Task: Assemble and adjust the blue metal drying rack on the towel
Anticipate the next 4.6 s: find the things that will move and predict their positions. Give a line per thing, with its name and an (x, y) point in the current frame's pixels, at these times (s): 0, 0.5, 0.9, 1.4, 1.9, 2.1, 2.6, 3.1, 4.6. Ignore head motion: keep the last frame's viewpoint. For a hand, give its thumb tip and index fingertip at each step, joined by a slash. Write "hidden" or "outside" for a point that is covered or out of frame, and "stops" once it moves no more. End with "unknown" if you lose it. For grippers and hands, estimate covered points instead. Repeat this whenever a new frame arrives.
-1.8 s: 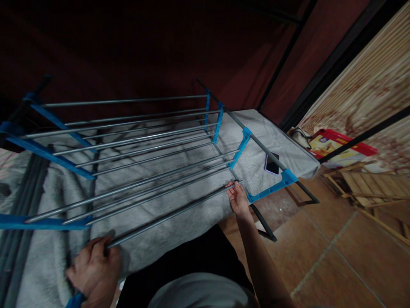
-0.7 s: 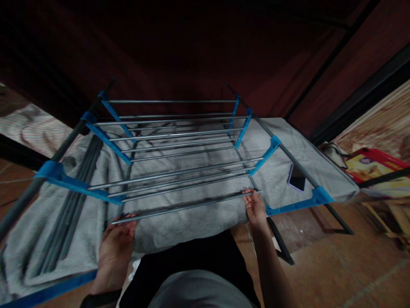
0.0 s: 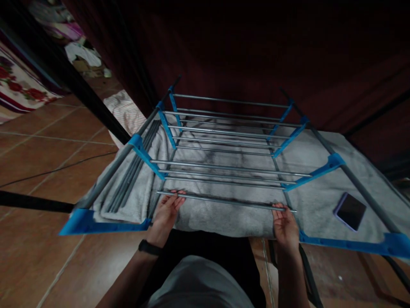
left hand: (178, 195)/(176, 193) (191, 196)/(188, 196) (192, 194)/(185, 200) (192, 193)/(187, 200) (195, 197)/(189, 198) (195, 199)/(189, 200) (195, 197)/(191, 198) (195, 199)/(190, 200) (201, 199)/(200, 196)

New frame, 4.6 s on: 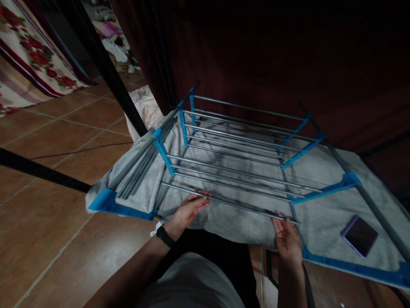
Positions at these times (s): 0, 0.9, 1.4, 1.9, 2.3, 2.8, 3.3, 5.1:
silver metal rod: (224, 201) (222, 191) (219, 176) (220, 173) (240, 156) (247, 190) (233, 196) (235, 208)
left hand: (208, 198)/(207, 195) (226, 190)/(224, 186) (233, 179)/(232, 166) (242, 181)/(241, 162) (239, 180)/(241, 166) (242, 196)/(250, 187) (236, 201)/(242, 194) (217, 207)/(219, 207)
right hand: (287, 219)/(287, 220) (285, 218)/(285, 218) (265, 209)/(270, 213) (244, 205)/(241, 207) (244, 210)/(243, 210) (255, 210)/(257, 208) (265, 210)/(265, 208) unknown

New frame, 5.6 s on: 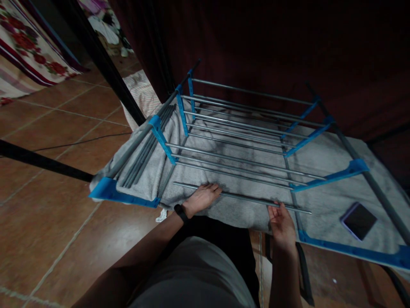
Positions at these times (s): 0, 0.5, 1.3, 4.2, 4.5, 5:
silver metal rod: (236, 196) (235, 194) (233, 190) (227, 190) stops
left hand: (218, 196)/(219, 195) (213, 193)/(215, 190) (189, 181)/(191, 179) unknown

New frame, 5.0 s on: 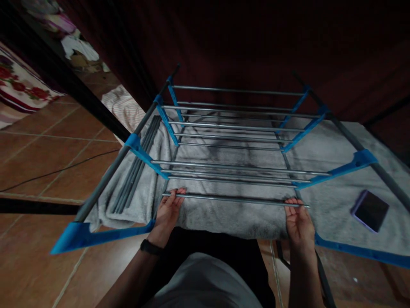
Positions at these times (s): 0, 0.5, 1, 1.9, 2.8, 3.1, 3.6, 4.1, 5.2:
left hand: (176, 191)/(175, 194) (184, 195)/(179, 194) (184, 195)/(180, 195) (184, 194)/(179, 198) (194, 197)/(190, 197) (207, 198)/(205, 197) (209, 199)/(205, 199) (207, 199)/(204, 199) (204, 199)/(208, 195)
right hand: (300, 205)/(298, 203) (299, 207)/(300, 204) (301, 206)/(301, 205) (303, 205)/(301, 205) (298, 205)/(299, 204) (294, 205)/(296, 203) (291, 205)/(295, 210) (288, 204)/(291, 204) (287, 203)/(289, 201)

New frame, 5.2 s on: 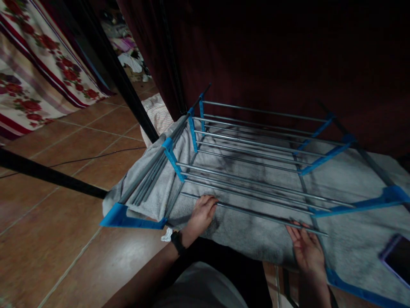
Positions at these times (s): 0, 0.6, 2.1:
left hand: (216, 207)/(220, 203) (206, 206)/(214, 202) (209, 208)/(215, 205)

